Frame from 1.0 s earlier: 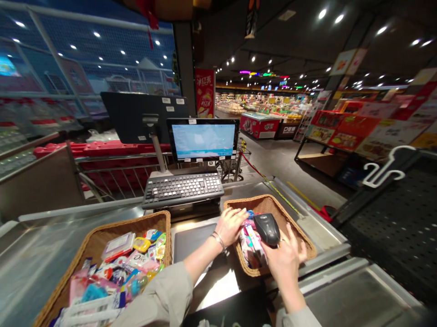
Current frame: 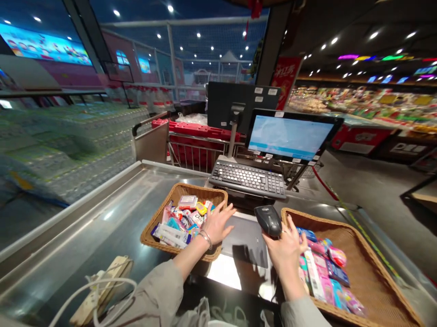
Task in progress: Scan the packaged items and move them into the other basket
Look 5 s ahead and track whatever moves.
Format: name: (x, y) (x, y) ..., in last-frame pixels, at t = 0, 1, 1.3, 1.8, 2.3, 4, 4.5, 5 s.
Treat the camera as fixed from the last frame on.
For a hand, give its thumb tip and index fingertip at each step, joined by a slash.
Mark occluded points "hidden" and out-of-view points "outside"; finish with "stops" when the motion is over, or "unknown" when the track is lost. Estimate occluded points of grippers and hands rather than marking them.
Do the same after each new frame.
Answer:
black handheld barcode scanner: (268, 221) (247, 219) (245, 218) (247, 216) (248, 215) (257, 218) (256, 219) (253, 219)
long white and purple box: (171, 233) (171, 233) (175, 235) (181, 229) (199, 216) (203, 218) (202, 215) (211, 201)
left hand: (232, 227)/(237, 211) (176, 230)/(181, 225) (172, 233)/(174, 228) (177, 226)/(173, 226) (198, 212)/(192, 214) (194, 222)/(194, 217) (194, 217)/(196, 212) (203, 205)/(205, 201)
right hand: (265, 227)/(268, 225) (243, 226)/(247, 224) (243, 225)/(246, 223) (244, 223)/(247, 221) (246, 223)/(248, 221) (256, 227)/(258, 223) (255, 227)/(257, 225) (254, 228)/(255, 220)

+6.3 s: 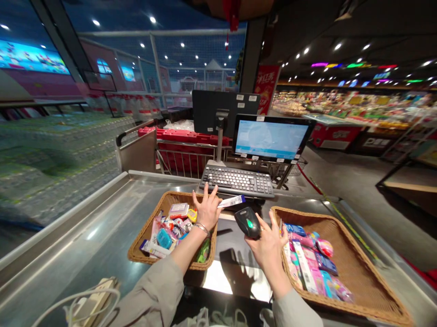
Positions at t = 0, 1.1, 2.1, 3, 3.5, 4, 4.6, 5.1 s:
black handheld barcode scanner: (248, 223) (282, 231) (346, 260) (361, 270) (315, 239) (272, 222) (248, 214) (246, 212)
long white and purple box: (230, 202) (252, 207) (285, 235) (310, 254) stops
left hand: (223, 206)/(222, 203) (246, 211)/(245, 207) (280, 225)/(283, 226) (307, 236)/(311, 226) (277, 227)/(279, 216) (237, 218)/(237, 207) (198, 214)/(199, 205) (181, 213)/(178, 203)
right hand: (250, 232)/(248, 225) (280, 237)/(285, 237) (341, 264)/(354, 262) (355, 274)/(365, 273) (311, 243)/(318, 240) (270, 227)/(274, 222) (247, 220)/(250, 216) (244, 218)/(248, 213)

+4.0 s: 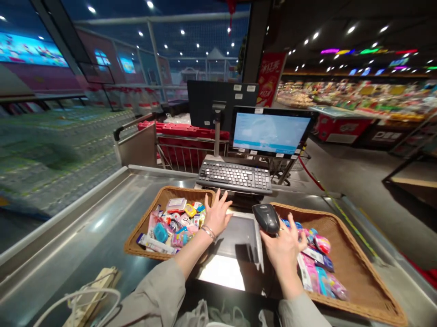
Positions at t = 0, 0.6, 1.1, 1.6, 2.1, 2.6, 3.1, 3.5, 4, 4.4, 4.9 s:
black handheld barcode scanner: (266, 219) (243, 211) (241, 208) (241, 208) (242, 209) (243, 211) (245, 214) (248, 216) (245, 217) stops
small clear plastic case with label: (176, 204) (176, 204) (176, 204) (181, 205) (182, 206) (186, 205) (197, 208) (202, 211) (199, 203) (201, 195) (216, 193)
left hand: (232, 214)/(233, 203) (194, 209)/(195, 200) (178, 208)/(175, 198) (184, 213)/(178, 208) (184, 212)/(175, 205) (185, 215)/(180, 205) (195, 219)/(191, 207) (199, 221)/(196, 207) (194, 210)/(193, 198) (196, 204)/(194, 189) (212, 203)/(209, 186)
right hand: (264, 224)/(269, 219) (241, 216)/(245, 213) (239, 214)/(243, 210) (239, 214)/(244, 211) (239, 214)/(244, 210) (241, 216)/(245, 213) (242, 220)/(246, 216) (246, 222)/(250, 218) (243, 223)/(247, 218) (243, 224)/(245, 220) (243, 225)/(244, 221)

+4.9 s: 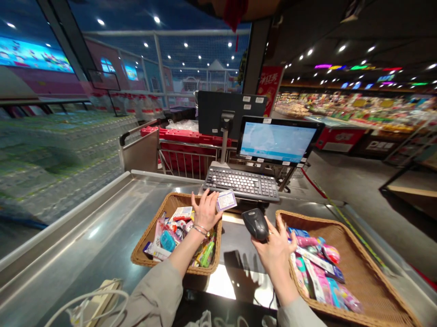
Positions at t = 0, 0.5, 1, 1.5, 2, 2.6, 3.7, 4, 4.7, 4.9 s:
black handheld barcode scanner: (255, 224) (258, 225) (258, 226) (263, 227) (284, 234) (324, 252) (360, 272) (325, 251) (273, 228) (264, 225)
small clear plastic case with label: (226, 200) (234, 200) (237, 201) (240, 201) (256, 205) (283, 219) (303, 260) stops
left hand: (222, 210)/(219, 193) (230, 210)/(228, 193) (232, 210)/(230, 193) (236, 210)/(234, 193) (251, 215)/(251, 197) (279, 229)/(282, 209) (302, 241)/(301, 221) (283, 234)/(279, 213) (238, 222)/(233, 205) (227, 222)/(223, 206)
right hand: (256, 233)/(256, 229) (259, 235)/(259, 228) (260, 236)/(259, 229) (265, 237)/(265, 229) (282, 241)/(288, 237) (319, 256)/(332, 251) (354, 277)/(371, 273) (322, 256)/(335, 248) (272, 234)/(277, 226) (263, 232)/(266, 226)

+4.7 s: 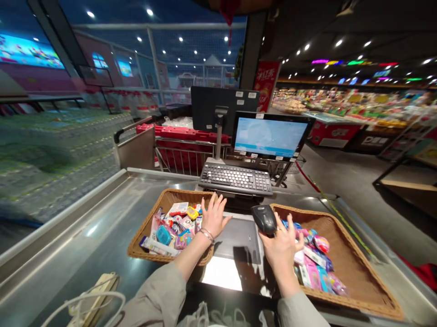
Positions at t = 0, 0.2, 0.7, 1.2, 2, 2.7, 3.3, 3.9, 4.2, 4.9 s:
black handheld barcode scanner: (264, 220) (256, 218) (246, 214) (243, 211) (245, 214) (249, 220) (250, 222) stops
white and red carded package: (179, 209) (179, 209) (179, 209) (179, 209) (185, 210) (197, 211) (205, 202) (223, 197) (226, 197) (230, 196)
left hand: (231, 215)/(227, 200) (221, 216)/(217, 201) (193, 211)/(190, 199) (184, 215)/(178, 203) (187, 221)/(180, 212) (196, 226)/(193, 204) (204, 213)/(202, 193) (221, 207)/(217, 188) (225, 206)/(221, 187) (227, 206)/(224, 187)
right hand: (263, 225)/(268, 218) (254, 224)/(258, 219) (245, 221)/(248, 218) (242, 217)/(245, 214) (243, 219)/(247, 217) (247, 225)/(251, 220) (250, 230)/(252, 223) (251, 232)/(250, 228) stops

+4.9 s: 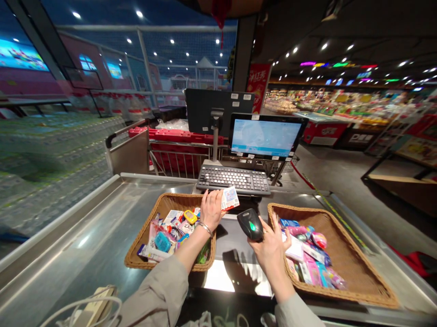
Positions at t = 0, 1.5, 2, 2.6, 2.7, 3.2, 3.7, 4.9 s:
black handheld barcode scanner: (251, 224) (329, 244) (339, 249) (287, 225) (280, 223) (257, 220) (247, 220) (248, 220)
white and red carded package: (229, 198) (293, 221) (303, 268) stops
left hand: (227, 208)/(223, 190) (283, 232)/(287, 208) (300, 243)/(295, 214) (260, 228)/(249, 201) (252, 227)/(241, 201) (222, 222)/(212, 202) (196, 222)/(188, 210) (195, 247)/(191, 237)
right hand: (253, 234)/(252, 229) (327, 250)/(334, 248) (336, 254)/(347, 250) (287, 230)/(292, 229) (279, 229)/(284, 227) (257, 228)/(261, 223) (249, 229)/(252, 226) (250, 228)/(252, 223)

